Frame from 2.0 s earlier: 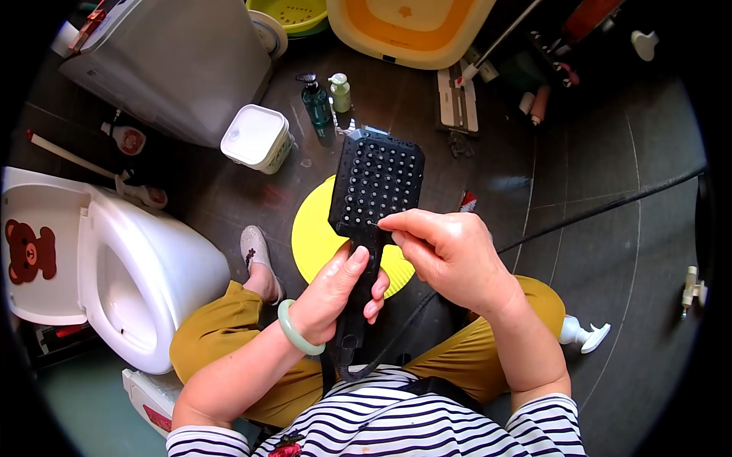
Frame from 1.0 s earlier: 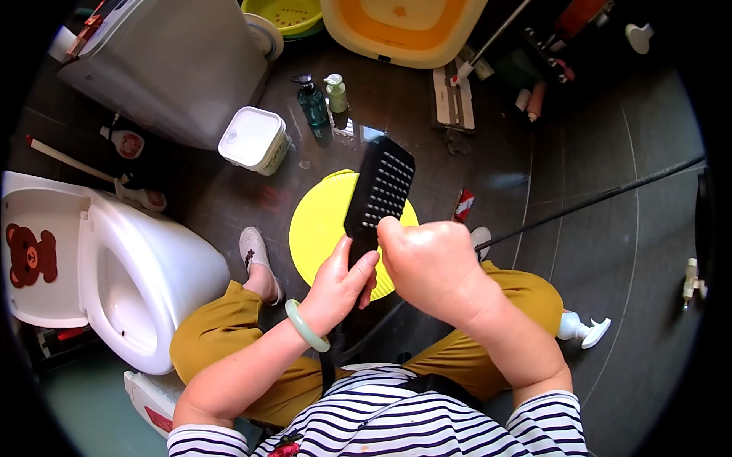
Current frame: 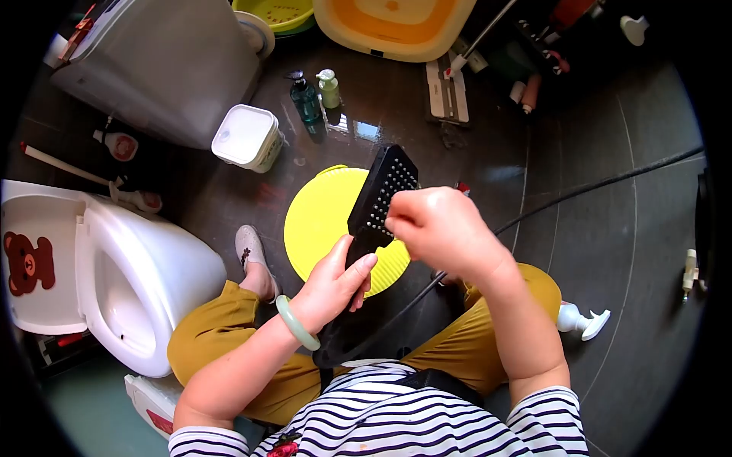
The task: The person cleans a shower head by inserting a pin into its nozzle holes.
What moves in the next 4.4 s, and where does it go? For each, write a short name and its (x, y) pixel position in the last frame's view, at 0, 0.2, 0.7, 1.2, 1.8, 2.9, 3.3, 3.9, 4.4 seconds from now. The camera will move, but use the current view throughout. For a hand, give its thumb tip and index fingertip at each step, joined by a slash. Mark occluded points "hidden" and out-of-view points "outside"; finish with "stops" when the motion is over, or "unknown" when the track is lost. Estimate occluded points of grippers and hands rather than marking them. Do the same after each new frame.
black handheld shower head: (379, 210) (335, 184) (355, 186) (354, 187) hidden (366, 193) (361, 192) (375, 202) (386, 192)
thin metal pin: hidden (415, 189) (382, 205) (381, 204) (382, 206) (384, 217) (377, 216) (392, 210) (404, 206)
left hand: (361, 236)/(353, 234) (325, 202)/(337, 211) (328, 213)/(354, 223) (329, 214)/(354, 216) unknown
right hand: (385, 200)/(390, 204) (418, 172)/(415, 181) (393, 194)/(391, 188) (391, 193)/(389, 187) (390, 195)/(389, 187) (388, 207)/(392, 208) (380, 207)/(385, 209) (391, 194)/(397, 196) (399, 194)/(403, 198)

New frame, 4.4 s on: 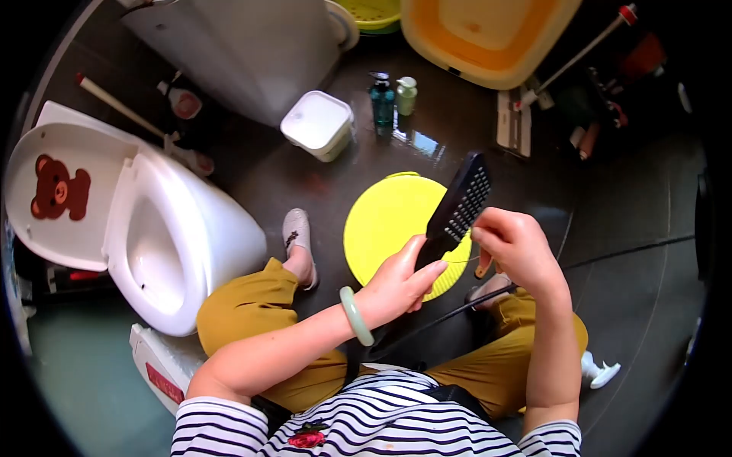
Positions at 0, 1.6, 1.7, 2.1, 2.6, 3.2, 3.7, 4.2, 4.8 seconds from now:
black handheld shower head: (455, 213) (436, 207) (436, 207) (435, 209) (436, 206) (441, 226) (438, 207) stops
thin metal pin: (469, 228) hidden hidden (462, 224) (456, 221) (461, 215) (465, 210) (464, 216) (467, 219)
left hand: (433, 248)/(425, 237) (416, 228)/(428, 227) unknown

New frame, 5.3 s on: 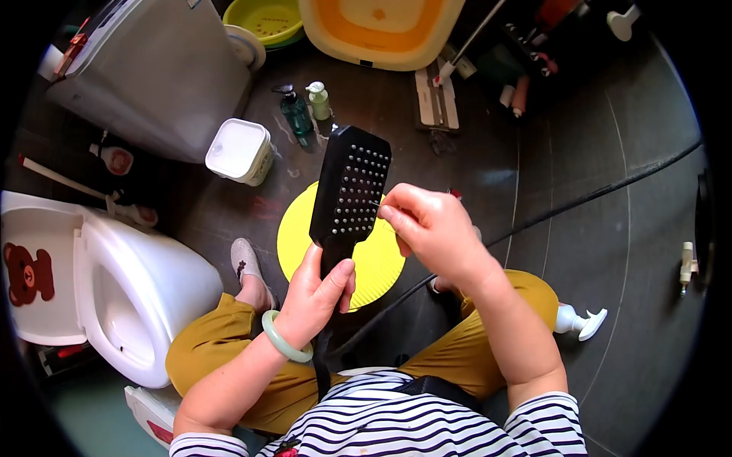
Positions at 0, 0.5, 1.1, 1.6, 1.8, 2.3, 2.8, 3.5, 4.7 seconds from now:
black handheld shower head: (349, 200) (345, 203) (336, 205) (349, 210) (350, 209) (353, 210) (359, 217) (347, 208) (352, 212)
thin metal pin: (375, 205) (368, 211) (387, 191) (379, 203) (379, 203) (383, 205) (390, 211) (380, 199) (382, 205)
left hand: (341, 242)/(340, 223) (341, 242)/(337, 220) (322, 225)/(334, 230) (330, 237)/(344, 232) (332, 238)/(345, 233) (336, 241)/(343, 234) (346, 251)/(348, 242) (330, 233)/(342, 230) (334, 240)/(346, 232)
right hand: (375, 192)/(382, 194) (369, 198)/(374, 202) (393, 182)/(392, 186) (386, 195)/(387, 191) (388, 193)/(388, 190) (389, 193)/(389, 188) (392, 196)/(394, 196) (389, 189)/(389, 185) (390, 196)/(391, 194)

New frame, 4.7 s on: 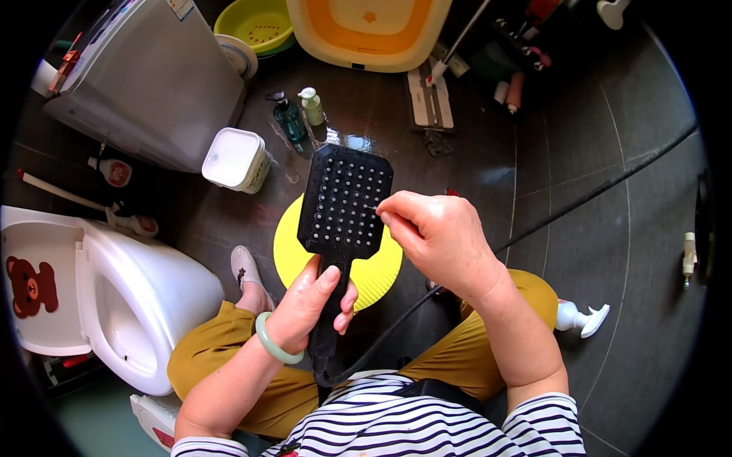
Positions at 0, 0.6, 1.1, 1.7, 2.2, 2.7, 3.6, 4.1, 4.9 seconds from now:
black handheld shower head: (343, 216) (353, 222) (360, 228) (348, 210) (329, 211) (345, 218) (348, 219) (349, 219) (341, 208)
left hand: (325, 244)/(338, 236) (340, 256)/(344, 246) (346, 261)/(341, 247) (340, 250)/(337, 232) (320, 234)/(324, 240) (323, 243)/(339, 241) (330, 248)/(337, 240) (333, 249)/(338, 243) (333, 245)/(333, 233)

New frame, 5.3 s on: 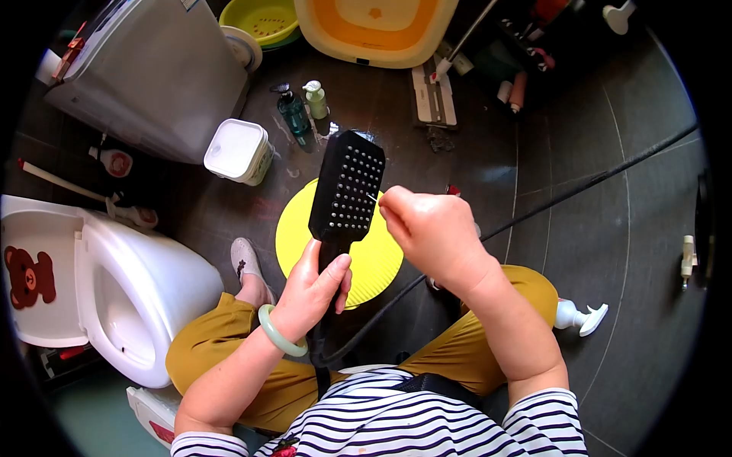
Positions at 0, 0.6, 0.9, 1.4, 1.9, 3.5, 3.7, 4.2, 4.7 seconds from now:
black handheld shower head: (344, 201) (365, 224) (346, 205) (332, 203) (344, 205) (350, 209) (350, 210) (357, 212) (364, 221)
thin metal pin: (373, 199) (386, 211) (372, 202) (395, 177) (382, 188) (385, 194) (385, 195) (386, 199) (392, 203)
left hand: (338, 238)/(338, 230) (350, 252)/(341, 240) (339, 238)/(338, 232) (314, 221)/(326, 225) (322, 227)/(338, 241) (328, 233)/(342, 235) (329, 234)/(342, 235) (344, 246)/(346, 237) (349, 250)/(346, 243)
right hand: (380, 192)/(386, 191) (382, 193)/(390, 192) (376, 189)/(381, 189) (404, 168)/(402, 170) (390, 177)/(388, 175) (393, 182)/(393, 178) (394, 183)/(393, 179) (390, 187)/(391, 184) (390, 183)/(398, 186)

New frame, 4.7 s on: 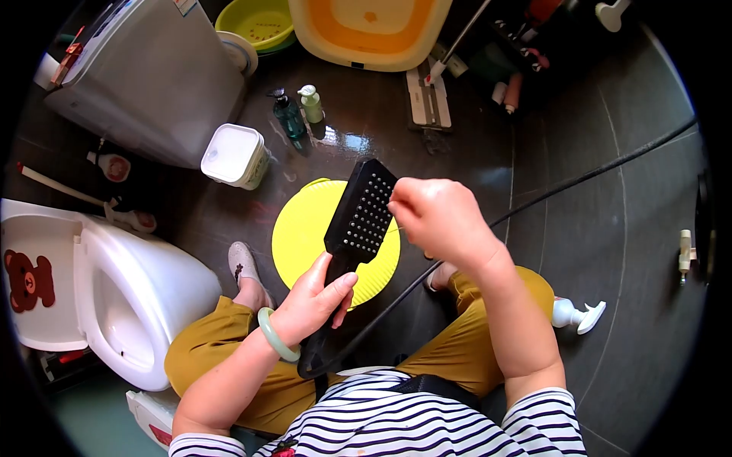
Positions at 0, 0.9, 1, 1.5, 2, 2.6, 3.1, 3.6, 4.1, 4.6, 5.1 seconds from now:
black handheld shower head: (358, 223) (350, 215) (348, 215) (349, 216) (349, 216) (354, 220) (351, 214) (347, 219) (335, 217) (350, 221) (351, 222)
thin metal pin: (385, 205) (386, 185) (384, 187) (382, 192) (382, 193) (387, 201) (380, 199) (376, 202) (410, 177) (391, 189) (391, 190)
left hand: (343, 252)/(341, 245) (327, 242)/(341, 238) (325, 243)/(339, 236) (324, 241)/(341, 241) (323, 242)/(341, 243) (338, 252)/(341, 248) (340, 251)/(339, 236) (337, 247)/(337, 244) (314, 234)/(327, 242) (322, 244)/(339, 245) (323, 246)/(342, 245)
right hand: (383, 184)/(391, 188) (397, 177)/(394, 176) (394, 181)/(390, 177) (394, 185)/(390, 180) (396, 182)/(388, 175) (395, 187)/(393, 181) (382, 188)/(386, 187) (377, 187)/(384, 188) (417, 164)/(416, 169) (397, 174)/(397, 174) (398, 174)/(398, 173)

